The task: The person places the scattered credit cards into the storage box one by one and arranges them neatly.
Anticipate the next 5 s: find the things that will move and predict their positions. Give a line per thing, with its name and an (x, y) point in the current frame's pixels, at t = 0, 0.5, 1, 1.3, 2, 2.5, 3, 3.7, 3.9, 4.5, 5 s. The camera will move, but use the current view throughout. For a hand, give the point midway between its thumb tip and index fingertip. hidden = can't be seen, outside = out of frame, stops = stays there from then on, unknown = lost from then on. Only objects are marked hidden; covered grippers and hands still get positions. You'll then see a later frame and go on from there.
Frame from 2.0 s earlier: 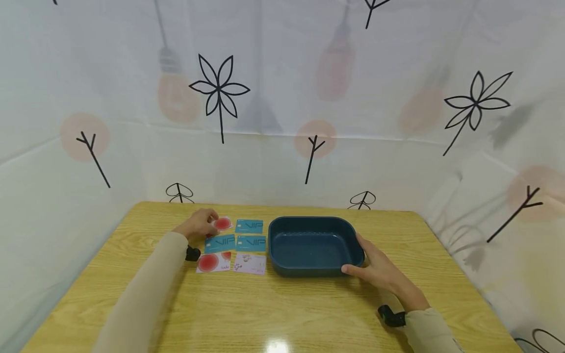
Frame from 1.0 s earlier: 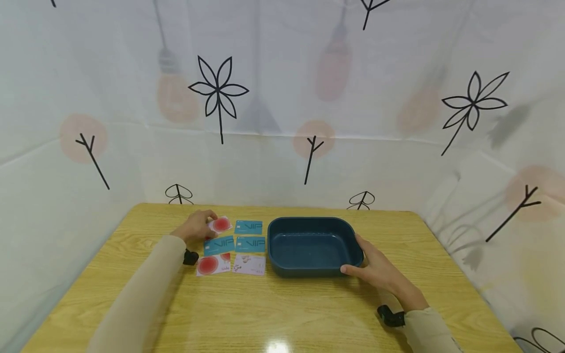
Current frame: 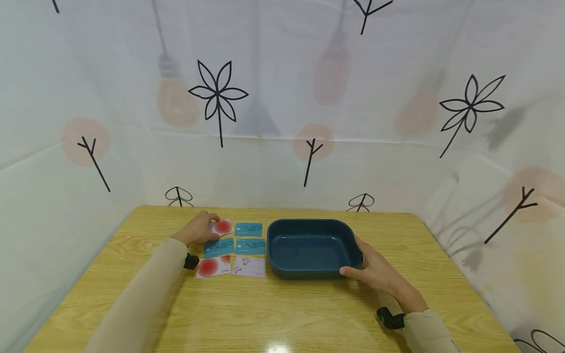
white card with red circles: (222, 227) (224, 223) (238, 220) (250, 216) (283, 222) (302, 228) (316, 231) (325, 237) (326, 240) (327, 245) (327, 246)
left hand: (227, 230) (233, 227) (245, 223) (258, 220) (291, 225) (310, 231) (322, 234) (331, 240) (332, 243) (331, 252) (332, 251)

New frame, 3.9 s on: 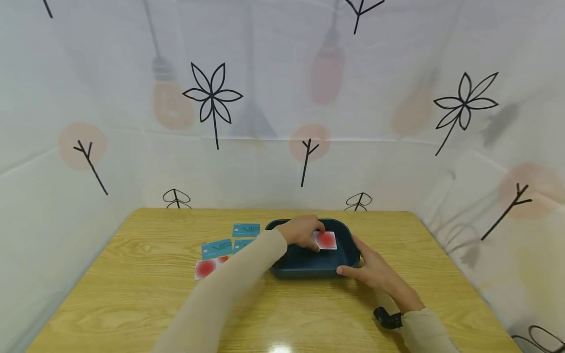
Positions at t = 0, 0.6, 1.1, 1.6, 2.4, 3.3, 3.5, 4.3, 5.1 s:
left hand: (330, 244) (330, 252) (330, 251) (331, 250) (323, 234) (287, 237) (284, 238) (260, 235) (254, 230)

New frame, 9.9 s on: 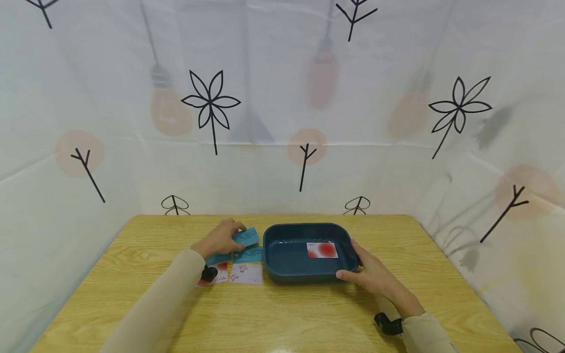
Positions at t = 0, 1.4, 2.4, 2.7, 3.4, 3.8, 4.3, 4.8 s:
teal VIP card: (246, 238) (256, 232) (286, 240) (291, 243) (297, 248) stops
left hand: (253, 240) (264, 234) (293, 242) (297, 245) (305, 250) stops

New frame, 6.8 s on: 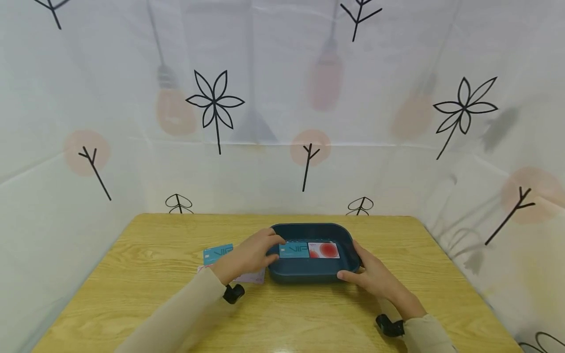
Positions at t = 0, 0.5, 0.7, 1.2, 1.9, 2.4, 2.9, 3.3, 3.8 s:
left hand: (290, 253) (269, 249) (258, 249) (237, 252) (227, 254) stops

